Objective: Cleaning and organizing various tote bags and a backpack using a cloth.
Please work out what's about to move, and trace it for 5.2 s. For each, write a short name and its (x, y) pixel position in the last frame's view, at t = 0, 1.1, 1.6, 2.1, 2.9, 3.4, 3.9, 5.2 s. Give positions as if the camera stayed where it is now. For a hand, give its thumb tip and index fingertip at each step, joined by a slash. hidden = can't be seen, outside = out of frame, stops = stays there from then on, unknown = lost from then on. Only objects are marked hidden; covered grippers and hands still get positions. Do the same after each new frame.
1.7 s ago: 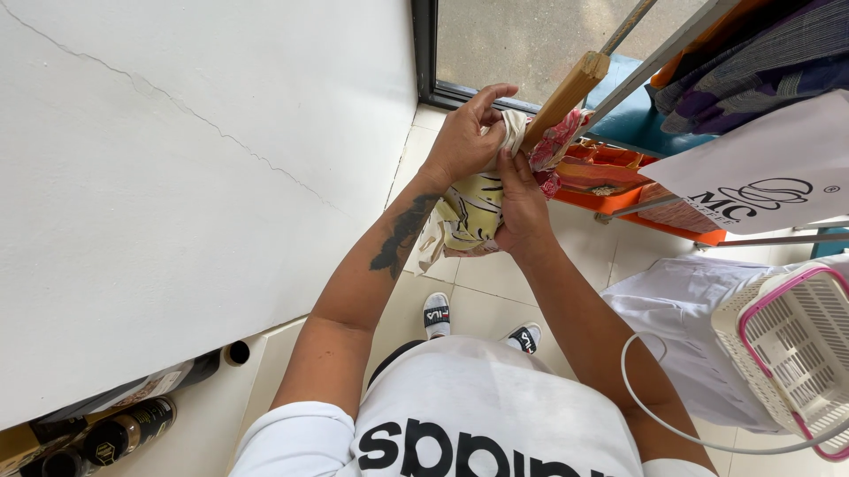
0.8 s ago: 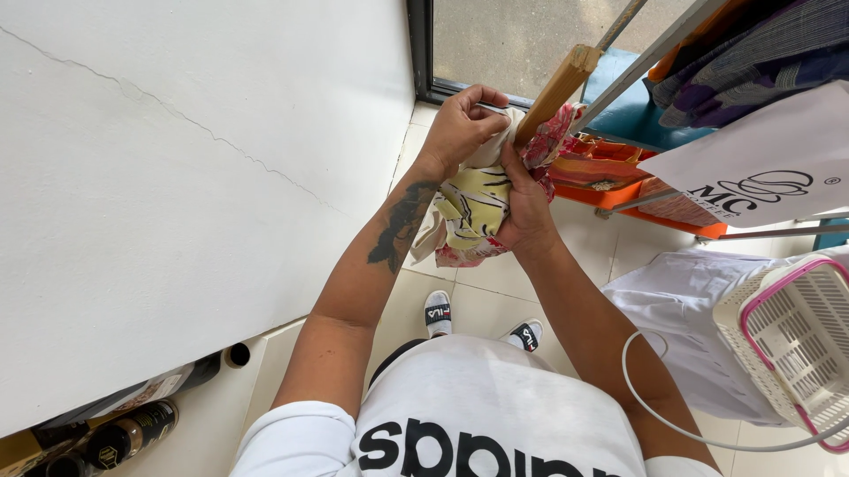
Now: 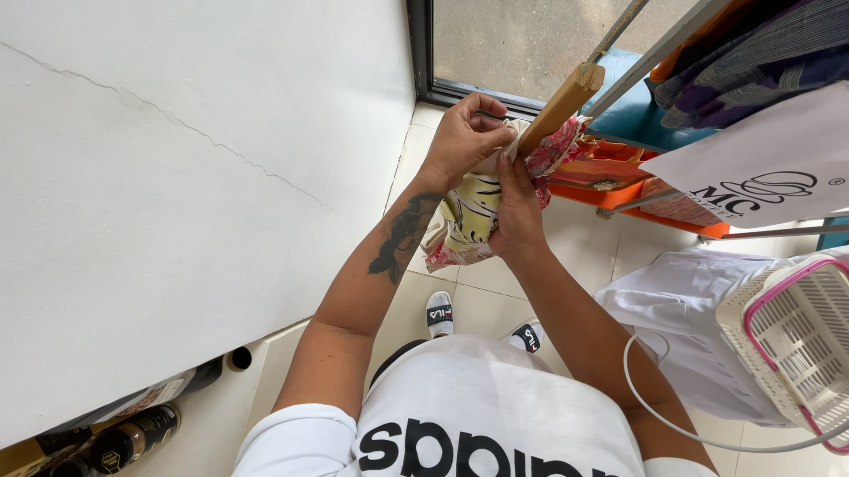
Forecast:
yellow patterned cloth: (475, 212) (476, 207) (473, 208) (483, 202) (514, 243) (596, 231) (679, 257) outside
cream fabric tote bag: (436, 232) (436, 236) (443, 231) (453, 234) (467, 194) (467, 194) (467, 194) hidden
left hand: (512, 133)/(504, 111) (518, 138)/(517, 124) (516, 139)/(515, 131) (517, 143)/(513, 120) (494, 133)/(505, 106) (618, 239)/(603, 171) (693, 239)/(695, 206) outside
right hand: (508, 157)/(495, 150) (517, 151)/(495, 161) (506, 156)/(486, 170) (466, 219)/(493, 173) (508, 238)/(517, 226) (628, 226)/(629, 213) (670, 265)/(668, 252) outside

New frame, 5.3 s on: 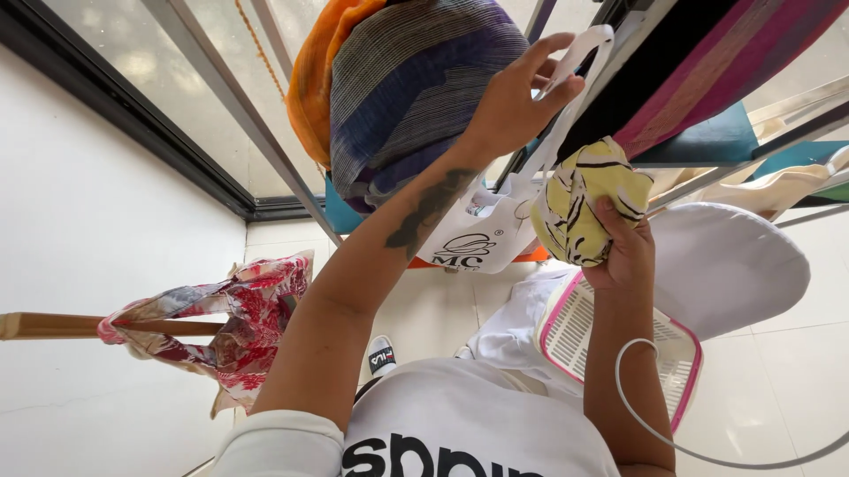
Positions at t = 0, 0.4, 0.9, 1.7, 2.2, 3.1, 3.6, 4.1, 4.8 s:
yellow patterned cloth: (589, 201) (600, 196) (547, 219) (525, 235) (538, 218) (488, 300) (460, 322) (441, 362) (433, 311)
white MC logo tote bag: (480, 231) (481, 236) (458, 256) (463, 302) (475, 277) (459, 245) (456, 246) (460, 242) (416, 250)
left hand: (580, 87)/(571, 38) (585, 89)/(594, 58) (506, 176)/(527, 140) (458, 301)/(461, 272) (434, 257)/(440, 250) (400, 238)/(402, 232) (398, 244)/(399, 238) (402, 251)/(407, 242) (385, 257)/(395, 248)
right hand: (605, 203)/(605, 185) (618, 196)/(615, 176) (541, 199)/(542, 168) (525, 200)/(518, 178) (525, 209)/(545, 180) (499, 316)/(480, 282) (462, 337)/(444, 304) (460, 372)/(418, 346) (440, 308)/(418, 278)

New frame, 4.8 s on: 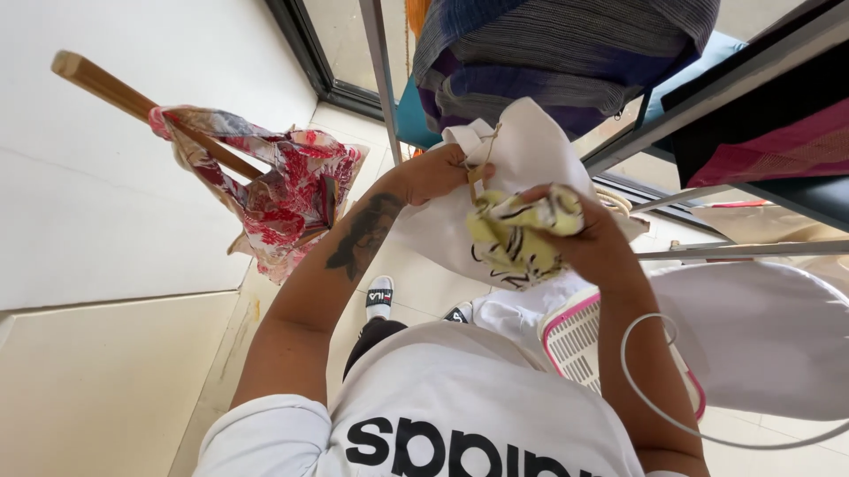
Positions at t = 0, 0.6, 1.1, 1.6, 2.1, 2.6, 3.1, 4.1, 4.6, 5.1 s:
yellow patterned cloth: (523, 235) (610, 197) (629, 234) (547, 243) (487, 258) (525, 244) (515, 217) (534, 182) (554, 223) (593, 211)
white MC logo tote bag: (491, 192) (499, 212) (496, 208) (482, 242) (472, 226) (439, 232) (431, 227) (438, 198) (483, 226) (461, 214)
left hand: (482, 173)/(493, 169) (477, 172)/(474, 173) (471, 176)/(466, 178) (489, 226)/(486, 226) (492, 188)/(505, 175) (495, 215)/(517, 183) (488, 198)/(505, 164) (533, 128)/(541, 81) (530, 159)/(543, 132) (537, 177)/(553, 150)
right hand: (530, 235)/(524, 196) (627, 194)/(637, 167) (642, 237)/(630, 202) (533, 242)/(526, 209) (488, 272)/(473, 242) (513, 222)/(531, 195) (517, 178)/(515, 164) (547, 184)/(553, 165) (557, 193)/(568, 166) (582, 195)/(588, 184)

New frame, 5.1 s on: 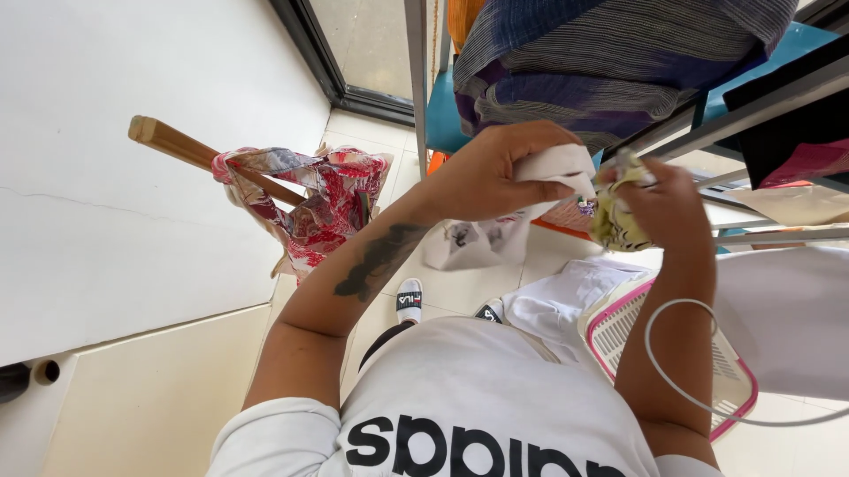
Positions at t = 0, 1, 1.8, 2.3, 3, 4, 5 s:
yellow patterned cloth: (620, 208) (561, 222) (569, 237) (558, 193) (481, 212) (572, 205) (520, 249)
white MC logo tote bag: (484, 236) (494, 216) (487, 245) (484, 206) (507, 168) (486, 185) (505, 174)
left hand: (563, 191)/(579, 161) (431, 135)/(408, 104) (507, 232)/(508, 202) (473, 174)/(473, 183) (457, 162)/(458, 171) (434, 165)/(436, 173) (455, 158)/(456, 165)
right hand: (606, 193)/(612, 179) (538, 204)/(537, 189) (540, 221)/(534, 207) (564, 173)/(595, 126) (504, 235)/(477, 186) (585, 212)/(602, 175) (544, 262)/(509, 228)

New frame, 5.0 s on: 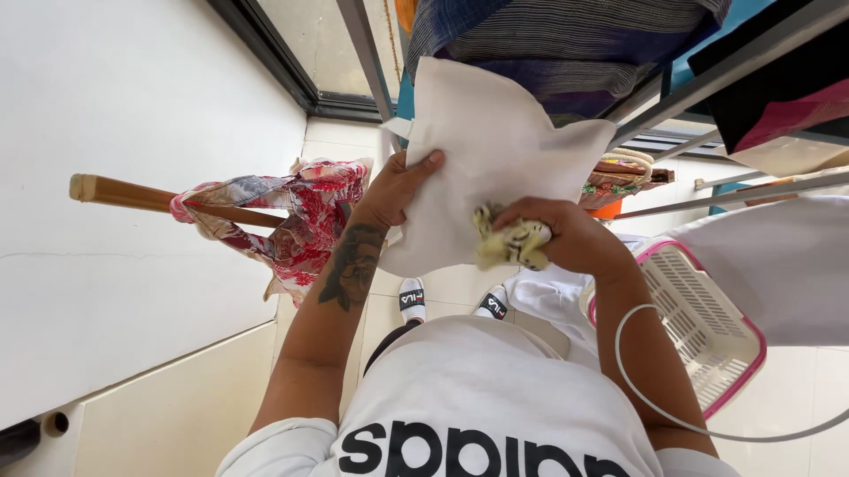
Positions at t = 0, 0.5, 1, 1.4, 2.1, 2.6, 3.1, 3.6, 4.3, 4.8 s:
yellow patterned cloth: (511, 240) (560, 209) (535, 254) (497, 289) (523, 228) (568, 184) (556, 198) (541, 253) (804, 128) outside
white MC logo tote bag: (488, 166) (484, 232) (470, 227) (443, 244) (417, 243) (464, 240) (452, 230) (466, 236) (710, 149) (753, 111)
left hand: (436, 155)/(438, 161) (474, 223)/(480, 213) (469, 213)/(482, 177) (462, 166)/(467, 136) (466, 251)/(465, 235) (493, 214)/(505, 189) (494, 215)/(507, 171) (528, 217)/(545, 185) (820, 41)/outside outside
right hand: (536, 250)/(497, 220) (534, 208)/(540, 157) (518, 258)/(510, 230) (484, 282)/(472, 260) (511, 223)/(486, 188) (606, 158)/(617, 125) (578, 178)/(589, 150) (534, 237)/(528, 170) outside outside

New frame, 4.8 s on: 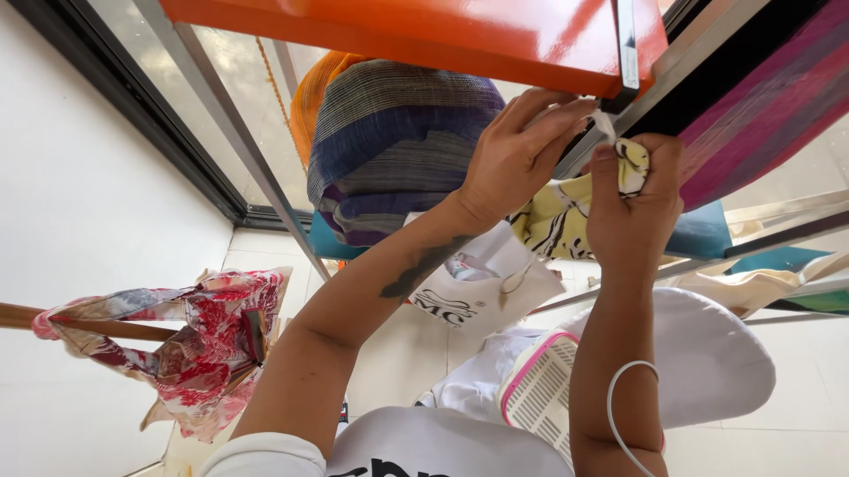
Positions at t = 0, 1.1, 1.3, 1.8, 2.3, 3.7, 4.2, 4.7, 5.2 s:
yellow patterned cloth: (568, 212) (517, 262) (507, 272) (428, 276) (426, 283) (372, 196) (427, 149) (336, 181) (331, 230)
white MC logo tote bag: (480, 276) (461, 277) (450, 276) (469, 272) stops
blue and gray striped backpack: (398, 146) (398, 146) (398, 146) (418, 139) (401, 168) (321, 213) (326, 217) (320, 217) (331, 210)
left hand: (577, 131)/(591, 106) (471, 222)/(486, 193) (433, 239)/(444, 212) (349, 196)/(331, 169) (354, 251)/(344, 221) (284, 270)/(283, 262) (276, 267)/(286, 254) (271, 261)/(271, 260) (273, 261)/(273, 258)
right hand: (604, 150)/(629, 150) (528, 221)/(537, 216) (519, 237)/(537, 231) (453, 262)/(452, 254) (442, 273)/(442, 265) (386, 199)/(390, 170) (439, 155)/(436, 151) (339, 190)/(321, 175) (332, 248)/(309, 225)

